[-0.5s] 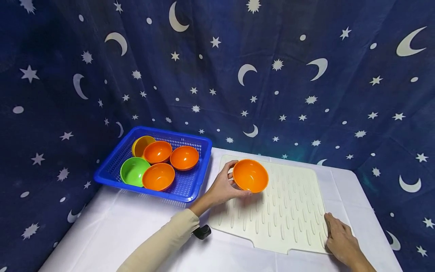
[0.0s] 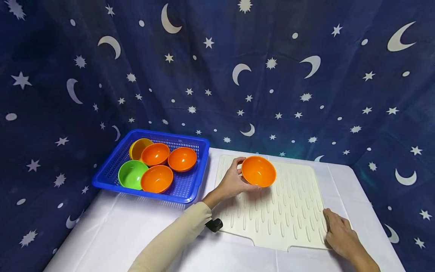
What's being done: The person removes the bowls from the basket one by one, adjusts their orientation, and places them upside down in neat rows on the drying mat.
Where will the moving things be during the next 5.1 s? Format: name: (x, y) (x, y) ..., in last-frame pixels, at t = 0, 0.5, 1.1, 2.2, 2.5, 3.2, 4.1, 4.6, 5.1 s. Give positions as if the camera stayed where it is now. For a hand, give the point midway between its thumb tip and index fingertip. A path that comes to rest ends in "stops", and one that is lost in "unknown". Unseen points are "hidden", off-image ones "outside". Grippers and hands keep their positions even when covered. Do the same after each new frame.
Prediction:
orange plastic bowl: (258, 172) (269, 169) (280, 170) (292, 172) (295, 170) (302, 166) (296, 176) stops
left hand: (256, 173) (267, 169) (279, 170) (289, 171) (294, 173) (298, 179) (292, 190) (294, 195) (290, 191)
right hand: (331, 221) (330, 217) (313, 179) (308, 165) (313, 165) (322, 171) (316, 177) (314, 177) (316, 181)

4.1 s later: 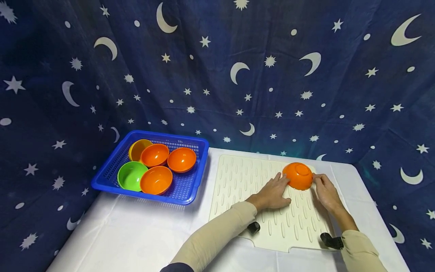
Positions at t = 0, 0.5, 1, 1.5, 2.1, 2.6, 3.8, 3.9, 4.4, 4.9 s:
left hand: (293, 190) (295, 196) (291, 191) (284, 182) (270, 175) (251, 169) (191, 174) (188, 175) (170, 174) (157, 179)
right hand: (317, 177) (316, 177) (318, 181) (326, 198) stops

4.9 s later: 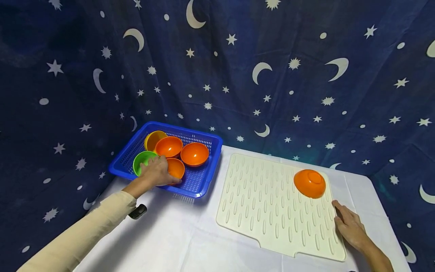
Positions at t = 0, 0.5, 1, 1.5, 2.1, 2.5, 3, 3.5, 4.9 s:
orange plastic bowl: (170, 171) (171, 170) (171, 171) (171, 169) (178, 167) (185, 165) (189, 164) (196, 159) (211, 162)
left hand: (171, 172) (170, 175) (171, 179) (171, 177) (177, 170) (183, 166) (188, 164) (195, 158) (211, 162)

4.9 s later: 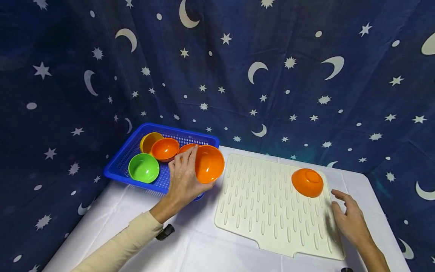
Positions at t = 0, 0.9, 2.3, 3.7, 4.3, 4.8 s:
orange plastic bowl: (207, 164) (230, 177) (257, 183) (271, 178) (275, 176) (276, 175)
left hand: (207, 164) (229, 179) (255, 201) (266, 188) (270, 187) (272, 185)
right hand: (338, 197) (289, 201) (265, 190) (280, 186) (286, 183) (288, 185)

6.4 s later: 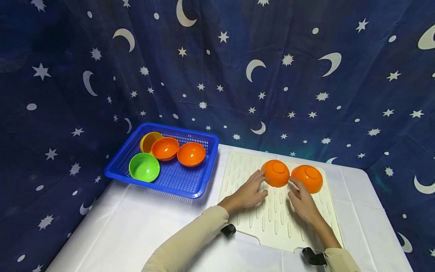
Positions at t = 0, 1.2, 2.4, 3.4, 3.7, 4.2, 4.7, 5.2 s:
left hand: (269, 186) (251, 190) (193, 166) (149, 164) (146, 167) (145, 168) (145, 167) (145, 162)
right hand: (292, 185) (333, 212) (340, 215) stops

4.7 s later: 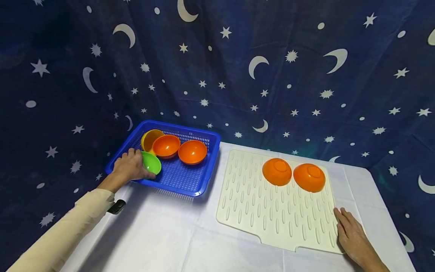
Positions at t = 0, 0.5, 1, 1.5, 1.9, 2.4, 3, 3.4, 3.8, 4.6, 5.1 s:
green plastic bowl: (149, 163) (149, 160) (152, 158) (159, 159) (168, 161) (178, 167) (189, 170) (195, 169) (204, 171) (227, 184) (241, 193)
left hand: (146, 165) (145, 160) (149, 159) (157, 159) (167, 162) (177, 168) (189, 170) (194, 169) (203, 172) (227, 186) (238, 197)
right hand: (341, 215) (341, 215) (341, 215) (341, 216) (341, 217) (340, 217) (341, 218) (341, 216) (347, 210) (299, 196) (261, 195)

